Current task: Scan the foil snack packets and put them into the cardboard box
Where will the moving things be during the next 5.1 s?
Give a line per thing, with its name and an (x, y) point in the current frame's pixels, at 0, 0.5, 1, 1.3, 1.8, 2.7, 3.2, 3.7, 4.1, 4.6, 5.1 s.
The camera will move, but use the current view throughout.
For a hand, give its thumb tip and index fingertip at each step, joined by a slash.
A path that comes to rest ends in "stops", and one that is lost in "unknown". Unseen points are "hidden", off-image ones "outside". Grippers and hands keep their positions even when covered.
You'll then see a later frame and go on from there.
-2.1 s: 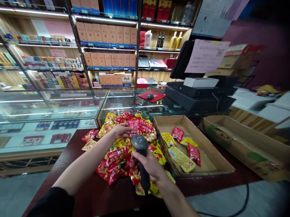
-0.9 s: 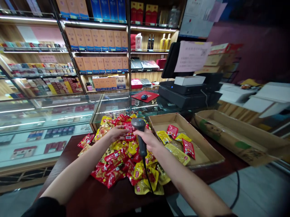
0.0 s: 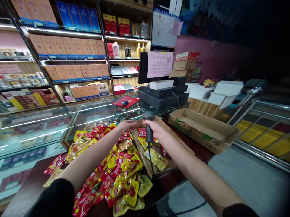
black handheld barcode scanner: (149, 127) (118, 140) (105, 154) (106, 157) (109, 152) (117, 150) (119, 142) (114, 153) (106, 178) (106, 177) (116, 154)
yellow foil snack packet: hidden hidden (86, 152) (89, 151) (80, 149) (100, 153) (102, 150) (96, 144) (98, 142) (99, 143) (96, 146)
left hand: (138, 123)/(135, 122) (102, 135)/(104, 133) (90, 153)/(91, 148) (91, 154)/(91, 147) (88, 155)/(92, 152) (101, 150)/(101, 147) (102, 149)/(104, 148) (102, 144)/(102, 142) (103, 142)/(103, 141) (104, 143)/(104, 141) (101, 146)/(102, 144)
right hand: (143, 123)/(144, 123) (111, 138)/(112, 137) (97, 151)/(99, 148) (98, 154)/(100, 151) (102, 147)/(106, 143) (109, 150)/(112, 146) (109, 143)/(113, 140) (105, 152)/(108, 150) (96, 180)/(100, 182) (96, 179)/(100, 183) (107, 154)/(109, 150)

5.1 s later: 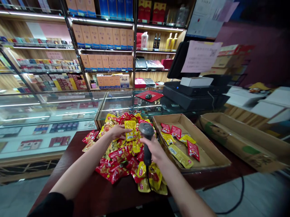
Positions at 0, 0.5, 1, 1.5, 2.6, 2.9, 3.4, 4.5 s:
black handheld barcode scanner: (147, 141) (155, 135) (220, 140) (173, 136) (143, 141) (144, 138) (146, 134) (139, 153)
yellow foil snack packet: (130, 130) (141, 132) hidden hidden (194, 151) stops
yellow foil snack packet: hidden hidden hidden hidden (130, 137) (131, 144) (133, 139) (132, 123)
left hand: (132, 131)/(131, 130) (141, 132)/(140, 130) (188, 133)/(182, 129) (146, 127)/(144, 125) (134, 138)/(132, 133) (131, 135)/(132, 135) (131, 131)/(131, 131) (133, 122)/(132, 121)
right hand: (139, 139)/(140, 136) (150, 131)/(150, 130) (210, 135)/(210, 131) (167, 132)/(164, 128) (138, 141)/(136, 135) (136, 135)/(137, 133) (138, 132)/(141, 129) (131, 152)/(133, 154)

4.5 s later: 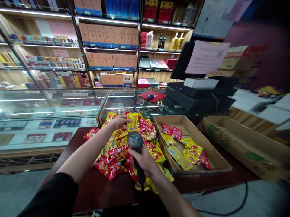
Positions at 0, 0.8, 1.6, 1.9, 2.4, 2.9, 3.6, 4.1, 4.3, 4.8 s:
black handheld barcode scanner: (137, 152) (139, 155) (192, 133) (210, 127) (166, 130) (136, 135) (135, 136) (141, 132) (142, 132) (148, 134)
yellow foil snack packet: (132, 122) (131, 122) (167, 128) (182, 130) stops
yellow foil snack packet: hidden hidden hidden hidden (124, 133) (120, 131) (122, 131) (129, 131) (131, 132) (136, 132)
left hand: (133, 121)/(132, 120) (132, 122)/(130, 121) (176, 122)/(173, 122) (190, 121)/(182, 119) (146, 119)/(144, 118) (116, 131)/(116, 127) (120, 136)/(120, 131) (127, 131)/(125, 137) (131, 135)/(130, 137) (136, 135)/(137, 133)
right hand: (129, 151)/(131, 152) (130, 153)/(132, 154) (184, 127)/(184, 125) (202, 122)/(202, 120) (159, 125)/(157, 123) (129, 133)/(129, 130) (129, 133)/(129, 130) (135, 129)/(137, 128) (136, 129)/(138, 129) (142, 130)/(144, 129)

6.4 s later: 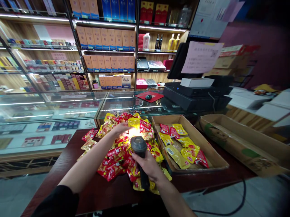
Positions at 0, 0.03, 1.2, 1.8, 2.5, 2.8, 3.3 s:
black handheld barcode scanner: (141, 157) (141, 157) (206, 151) (158, 142) (133, 150) (133, 150) (137, 135)
yellow foil snack packet: (134, 127) (134, 127) (183, 144) stops
red foil snack packet: hidden hidden hidden hidden (117, 146) (119, 145) (128, 128)
left hand: (135, 129)/(135, 127) (135, 129)/(135, 127) (183, 137)/(179, 135) (139, 131)/(138, 128) (118, 149)/(120, 142) (118, 149)/(121, 144) (129, 130)/(130, 128)
right hand: (132, 154)/(134, 156) (132, 154)/(134, 156) (197, 143)/(195, 139) (151, 138)/(151, 135) (125, 148)/(125, 145) (126, 148)/(126, 145) (133, 131)/(133, 129)

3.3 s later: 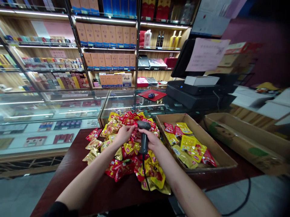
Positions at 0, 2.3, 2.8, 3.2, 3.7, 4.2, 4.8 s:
black handheld barcode scanner: (144, 135) (145, 145) (167, 131) (199, 128) (172, 128) (144, 129) (144, 130)
red foil snack packet: (134, 127) hidden (149, 119) (170, 131) stops
right hand: (139, 131)/(139, 129) (137, 143)/(139, 145) (161, 127)/(161, 125) (191, 121)/(191, 121) (166, 123)/(165, 122) (136, 127)/(138, 126) (138, 127)/(139, 126)

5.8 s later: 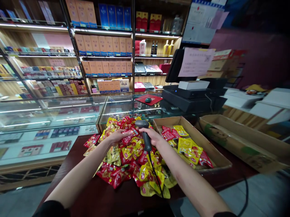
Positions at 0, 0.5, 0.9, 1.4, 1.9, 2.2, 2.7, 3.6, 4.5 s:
black handheld barcode scanner: (145, 134) (145, 135) (146, 147) (145, 161) (145, 161) (145, 161) (153, 143) (198, 141) (148, 157)
red foil snack packet: (130, 134) (131, 126) (132, 128) (135, 133) (135, 133) (135, 133) (138, 132) (169, 135) (169, 135)
left hand: (131, 133)/(130, 133) (132, 127)/(130, 128) (133, 129)/(130, 128) (137, 134)/(134, 134) (136, 133)/(134, 133) (136, 133)/(133, 133) (139, 131)/(137, 131) (168, 130)/(166, 127) (127, 149)/(128, 147)
right hand: (140, 130)/(138, 129) (139, 132)/(139, 128) (138, 145)/(139, 142) (138, 158)/(139, 161) (138, 158)/(140, 161) (138, 157)/(140, 161) (145, 140)/(146, 138) (191, 134)/(187, 129) (139, 151)/(140, 149)

